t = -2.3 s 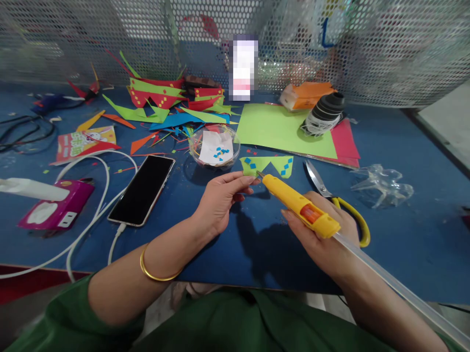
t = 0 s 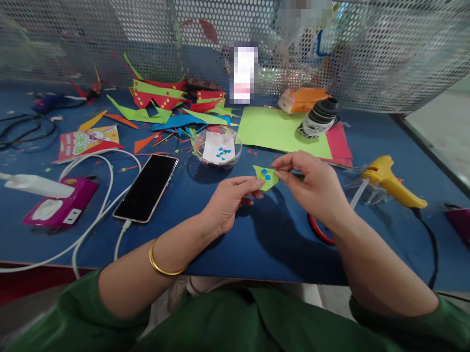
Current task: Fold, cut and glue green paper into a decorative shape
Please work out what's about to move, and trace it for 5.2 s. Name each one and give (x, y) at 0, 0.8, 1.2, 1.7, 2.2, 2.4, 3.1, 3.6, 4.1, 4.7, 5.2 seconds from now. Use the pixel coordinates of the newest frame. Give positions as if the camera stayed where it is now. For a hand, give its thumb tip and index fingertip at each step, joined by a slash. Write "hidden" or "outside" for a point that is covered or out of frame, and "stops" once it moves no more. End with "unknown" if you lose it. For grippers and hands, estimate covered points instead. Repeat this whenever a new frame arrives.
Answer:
green paper cutout with blue dots: (269, 177) (269, 178) (268, 178) (269, 178) (277, 181) (277, 184) (274, 185) stops
left hand: (270, 181)/(266, 184) (269, 180)/(265, 185) (272, 180)/(265, 186) (271, 180)/(266, 184) (267, 185)/(266, 189) (266, 186)/(265, 190) (265, 191)/(265, 194) stops
right hand: (278, 172)/(273, 170) (276, 175)/(271, 178) (276, 175)/(271, 178) (280, 173)/(277, 169) (286, 156)/(278, 157) (246, 147)/(243, 155) (219, 154)/(221, 159) (220, 152)/(222, 156) (217, 154)/(221, 159) stops

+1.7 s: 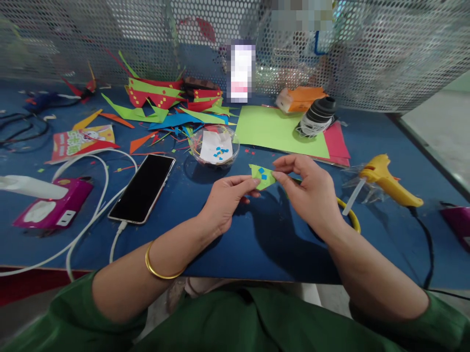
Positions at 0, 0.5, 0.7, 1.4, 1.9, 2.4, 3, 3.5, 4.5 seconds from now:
green paper cutout with blue dots: (266, 177) (275, 180) (274, 183) (271, 185) (271, 183) (270, 183) (269, 184) (269, 183) (272, 180)
small blue paper piece: hidden hidden hidden hidden hidden hidden hidden (213, 159) (228, 121)
left hand: (268, 179)/(264, 183) (264, 184)/(263, 188) (263, 185)/(262, 190) (262, 190)/(262, 193) (261, 190)/(262, 192) (262, 190)/(260, 193) (262, 190)/(261, 193) (262, 190)/(262, 194) (259, 184)/(260, 187)
right hand: (277, 172)/(274, 168) (283, 154)/(275, 156) (243, 145)/(239, 154) (216, 153)/(218, 158) (217, 151)/(219, 156) (214, 154)/(218, 159) (215, 154)/(218, 159) (216, 155)/(218, 159) (233, 119)/(231, 127)

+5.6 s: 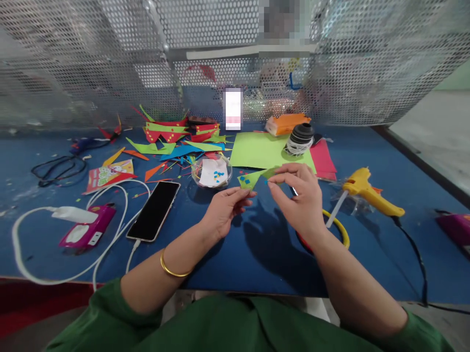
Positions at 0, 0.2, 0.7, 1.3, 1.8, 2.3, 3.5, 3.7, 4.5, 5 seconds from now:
right hand: (271, 182)/(268, 184) (262, 189)/(259, 192) (256, 194)/(256, 202) (255, 195)/(255, 202) (255, 195)/(254, 202) (255, 195)/(255, 203) (254, 196)/(255, 200) (256, 193)/(257, 197) stops

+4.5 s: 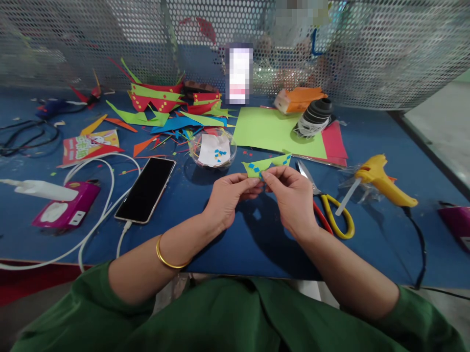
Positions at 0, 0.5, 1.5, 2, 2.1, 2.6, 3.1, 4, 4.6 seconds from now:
green paper cutout with blue dots: (267, 164) (266, 166) (263, 178) (265, 178) (266, 177) (267, 178) (266, 179) stops
left hand: (265, 178)/(259, 181) (265, 178)/(259, 182) (274, 187)/(264, 190) (273, 187)/(263, 191) (274, 187)/(264, 192) (267, 185)/(262, 191) (270, 186)/(262, 191) stops
right hand: (262, 173)/(264, 177) (261, 174)/(264, 178) (269, 176)/(267, 176) (269, 177)/(268, 176) (270, 176)/(270, 174) (274, 174)/(270, 174) (274, 175)/(269, 173) stops

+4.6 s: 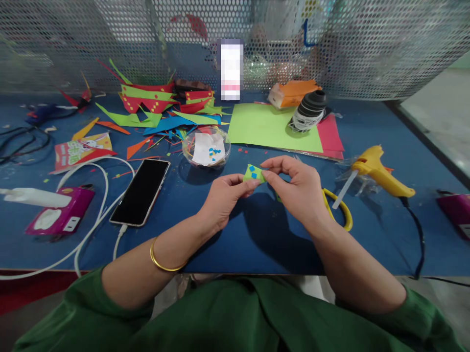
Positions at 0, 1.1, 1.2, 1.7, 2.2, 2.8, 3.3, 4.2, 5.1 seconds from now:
green paper cutout with blue dots: (256, 175) (255, 176) (255, 176) (254, 187) (252, 182) (251, 179) (248, 182) (254, 181) (258, 163)
left hand: (265, 181)/(255, 188) (261, 174)/(251, 181) (257, 171)/(247, 172) (254, 178)/(250, 181) (252, 175)/(249, 182) (251, 172)/(253, 175) (252, 178)/(251, 176) (247, 179)/(247, 185) (247, 165)/(248, 171)
right hand: (267, 171)/(262, 168) (264, 172)/(260, 170) (264, 172)/(260, 169) (264, 175)/(251, 168) (268, 170)/(257, 164) (267, 169)/(256, 166) (261, 171)/(255, 171) (256, 174)/(251, 171) (264, 166)/(268, 156)

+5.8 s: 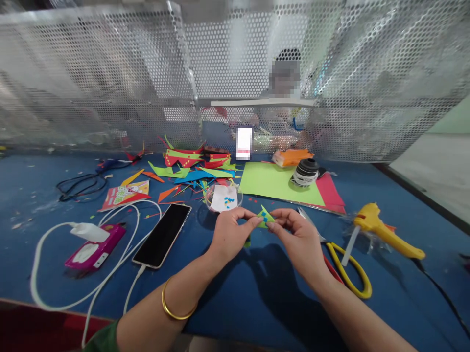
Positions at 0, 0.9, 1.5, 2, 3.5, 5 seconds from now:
green paper cutout with blue dots: (262, 219) (263, 221) (267, 217) (262, 218) (196, 151) hidden
left hand: (261, 217)/(259, 223) (260, 217)/(258, 222) (263, 216)/(260, 221) (260, 207)/(261, 223) (196, 151)/(193, 150) (246, 165)/(242, 167)
right hand: (267, 220)/(270, 215) (268, 220)/(273, 214) (277, 211)/(281, 208) (278, 211)/(280, 208) (268, 223)/(264, 222) (265, 224)/(262, 218)

